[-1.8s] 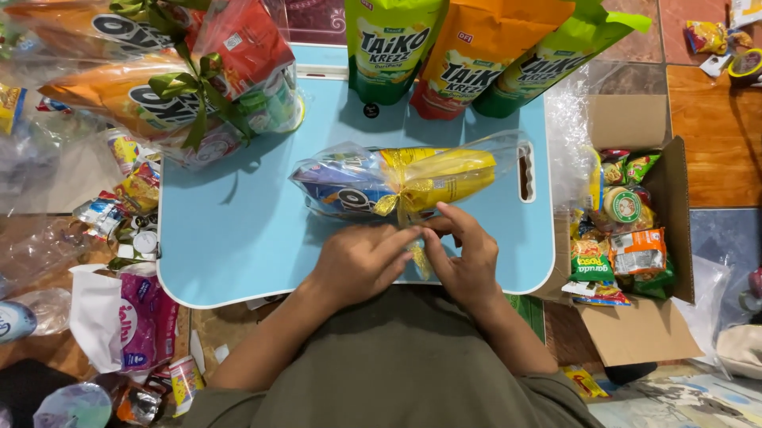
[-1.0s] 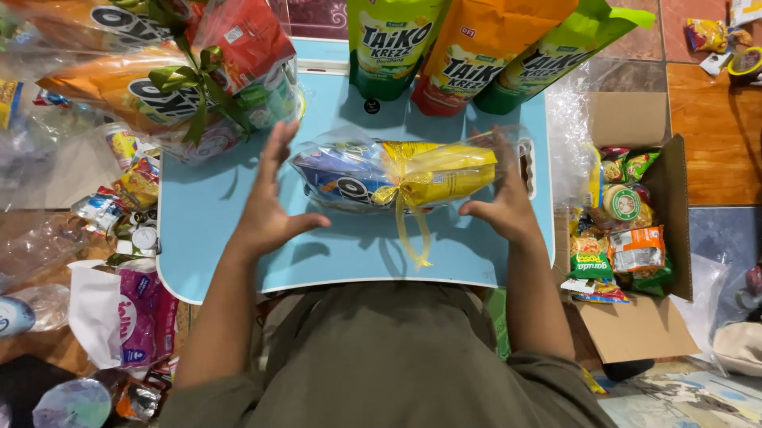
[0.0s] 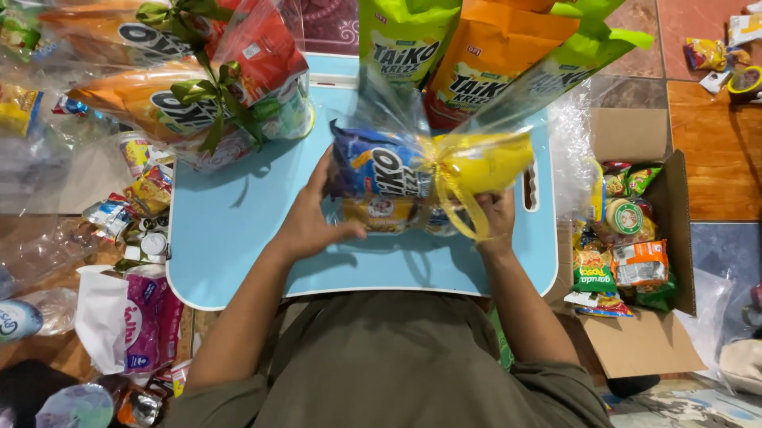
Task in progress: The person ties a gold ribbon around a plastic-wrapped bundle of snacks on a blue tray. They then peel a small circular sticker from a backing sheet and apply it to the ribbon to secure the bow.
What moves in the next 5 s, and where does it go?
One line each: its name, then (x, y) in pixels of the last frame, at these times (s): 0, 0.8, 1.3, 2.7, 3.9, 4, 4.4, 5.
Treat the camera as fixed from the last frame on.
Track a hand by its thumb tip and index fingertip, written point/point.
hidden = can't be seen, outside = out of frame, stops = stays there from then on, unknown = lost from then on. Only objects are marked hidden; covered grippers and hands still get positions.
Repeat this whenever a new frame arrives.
plastic-wrapped blue and yellow snack bundle with gold ribbon: (425, 176) (432, 194) (435, 188) (476, 209) (421, 178) (422, 181) stops
left hand: (372, 233)/(338, 150) (322, 204)/(330, 219) (347, 208)/(345, 219) (331, 201)/(346, 211) (208, 197)/(212, 191) (158, 206)/(162, 198) (160, 235)/(138, 236) (189, 278)/(155, 262)
right hand: (484, 201)/(479, 179) (475, 233)/(472, 237) (493, 221)/(477, 217) (497, 227)/(492, 215) (458, 214)/(466, 183) (461, 228)/(486, 176) (499, 217)/(500, 201) (507, 219)/(509, 200)

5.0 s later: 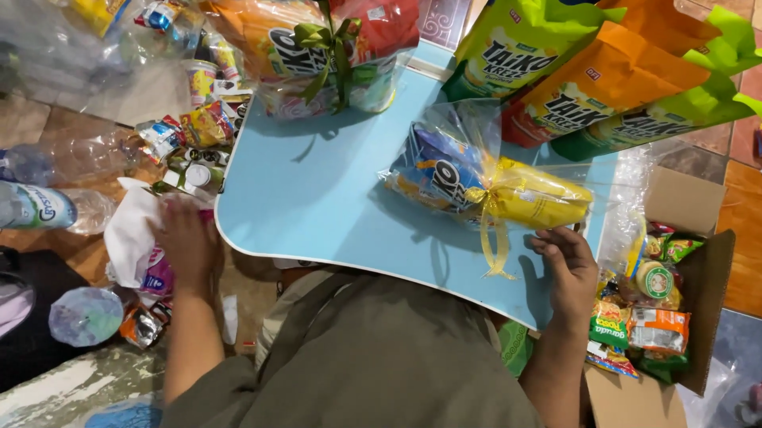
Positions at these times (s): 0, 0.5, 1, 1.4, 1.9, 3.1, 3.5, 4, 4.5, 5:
white backing strip of round black stickers: (207, 159) (207, 159) (207, 159) (161, 175) (318, 230) (390, 227) (393, 224) (399, 215) (405, 214) (393, 215)
small round black sticker: hidden hidden hidden hidden hidden hidden hidden (473, 248) (475, 271) (512, 324)
left hand: (215, 221)/(189, 195) (259, 222)/(248, 212) (229, 206)/(229, 207) (106, 170)/(93, 157) (341, 278)/(327, 237) (434, 306)/(452, 288) (444, 299)/(456, 288) (454, 271)/(459, 262) (460, 277)/(480, 272) (457, 282)/(457, 264)
right hand: (549, 246)/(556, 228) (547, 245)/(551, 228) (564, 251)/(570, 233) (624, 270)/(633, 258) (421, 335)/(414, 256) (465, 308)/(466, 298) (463, 303)/(471, 277) (471, 268)/(477, 253) (491, 267)/(484, 265) (525, 326)/(523, 304)

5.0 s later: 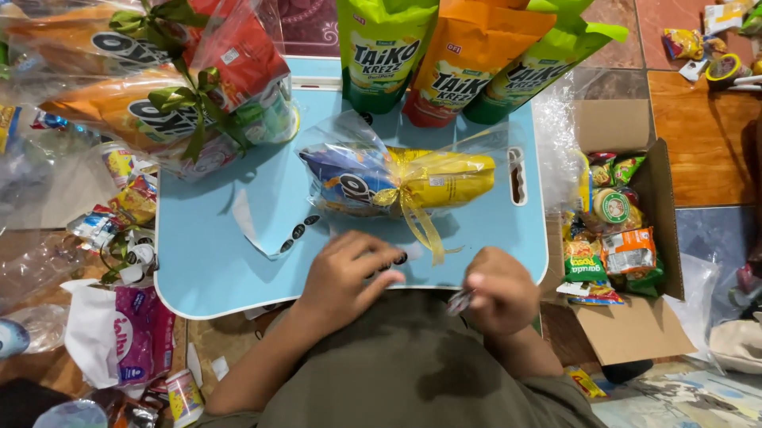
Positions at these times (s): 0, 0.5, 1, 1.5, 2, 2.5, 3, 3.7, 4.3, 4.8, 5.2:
white backing strip of round black stickers: (316, 232) (331, 284) stops
small round black sticker: (460, 302) (420, 303) (417, 325) (397, 264) (412, 263) (540, 235) (484, 236) (540, 198) (529, 152) (526, 132) (577, 192)
left hand: (400, 276)/(399, 258) (398, 313)/(416, 312) (413, 310)/(412, 317) (391, 268)/(392, 268) (400, 281)/(404, 261) (374, 230)/(381, 220) (381, 214)/(389, 217) (385, 251)/(368, 199) (379, 177)/(358, 186) (393, 182)/(392, 179) (392, 173)/(394, 175)
right hand: (471, 300)/(465, 280) (423, 313)/(435, 306) (418, 317)/(425, 306) (429, 256)/(431, 245) (421, 265)/(422, 261) (537, 238)/(535, 242) (487, 239)/(488, 235) (442, 203)/(529, 192) (433, 205)/(518, 158) (449, 196)/(515, 135) (462, 199)/(559, 188)

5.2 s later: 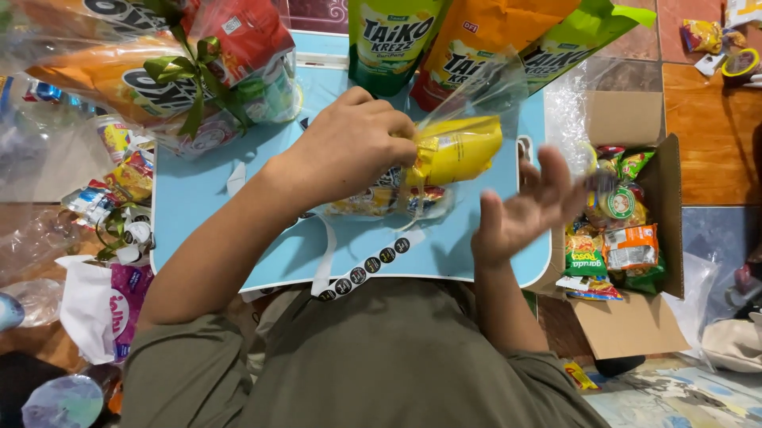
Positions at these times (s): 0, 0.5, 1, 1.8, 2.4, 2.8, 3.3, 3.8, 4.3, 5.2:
small round black sticker: (599, 182) (484, 197) (535, 156) (411, 193) (410, 195) (411, 194) (414, 196) hidden hidden hidden
left hand: (404, 156)/(406, 159) (409, 162)/(412, 167) (404, 171)/(415, 167) (399, 169)/(424, 169) (402, 172)/(422, 178) (410, 165)/(423, 174) (422, 161)/(426, 173) (429, 165)/(422, 174) (428, 172)/(414, 174) (423, 161)/(413, 170)
right hand: (475, 185)/(580, 177) (441, 217)/(472, 179) (474, 195)/(525, 152) (424, 214)/(418, 202) (425, 207)/(419, 202) (425, 204)/(419, 202) (422, 203)/(415, 203) (417, 211)/(413, 205) (424, 229)/(411, 201) (424, 220)/(411, 188)

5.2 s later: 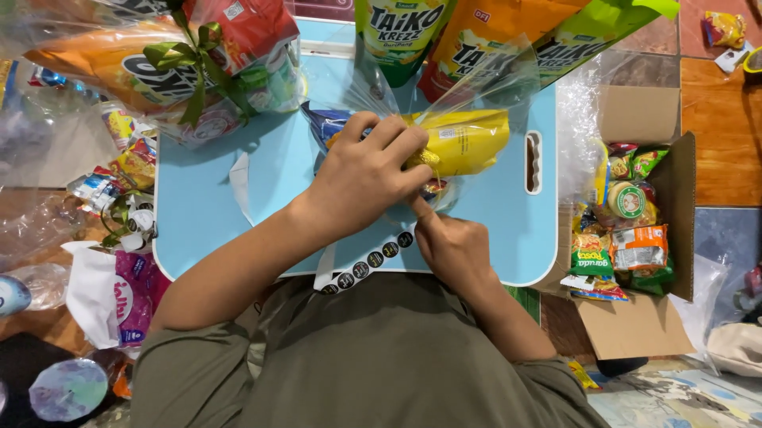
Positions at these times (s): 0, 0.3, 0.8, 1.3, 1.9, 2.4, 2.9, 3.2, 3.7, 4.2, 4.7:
plastic-wrapped blue and yellow snack bundle with gold ribbon: (410, 151) (408, 150) (408, 149) (408, 148) (411, 151) (418, 163) (416, 160) (423, 162) (450, 152) (435, 159) (442, 157)
small round black sticker: hidden hidden hidden hidden hidden hidden hidden (420, 193) (436, 190) (421, 199) (440, 200)
left hand: (424, 159)/(414, 168) (421, 170)/(413, 168) (416, 155)/(412, 166) (417, 157)/(410, 167) (418, 163)/(414, 171) (380, 196)/(359, 162) (371, 192)/(341, 105) (380, 190)/(366, 132) (327, 165)/(325, 125) (336, 167)/(346, 199) (361, 225)/(320, 138)
right hand: (424, 219)/(411, 186) (425, 217)/(407, 192) (425, 214)/(412, 200) (431, 210)/(416, 195) (422, 214)/(417, 203) (500, 195)/(512, 184) (450, 200)/(451, 185) (473, 181)/(458, 178) (474, 193)/(477, 184) (465, 198)/(473, 183) (491, 187)/(486, 173)

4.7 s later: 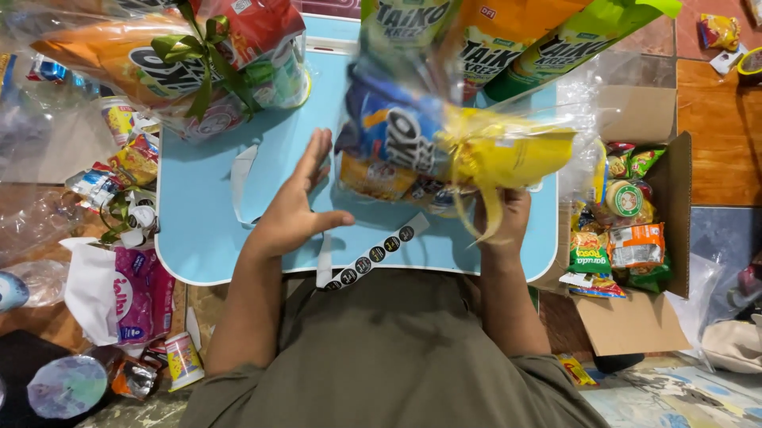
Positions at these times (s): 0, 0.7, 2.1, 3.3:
plastic-wrapped blue and yellow snack bundle with gold ribbon: (443, 152) (452, 137) (249, 144) (209, 122)
white backing strip of round black stickers: (341, 266) (328, 245) (386, 254) (368, 247)
left hand: (362, 220)/(322, 132) (291, 208)/(264, 168) (384, 263)/(388, 221) (296, 188)/(289, 166)
right hand: (492, 183)/(487, 169) (505, 165)/(498, 151) (347, 156)/(339, 136) outside/(287, 3)

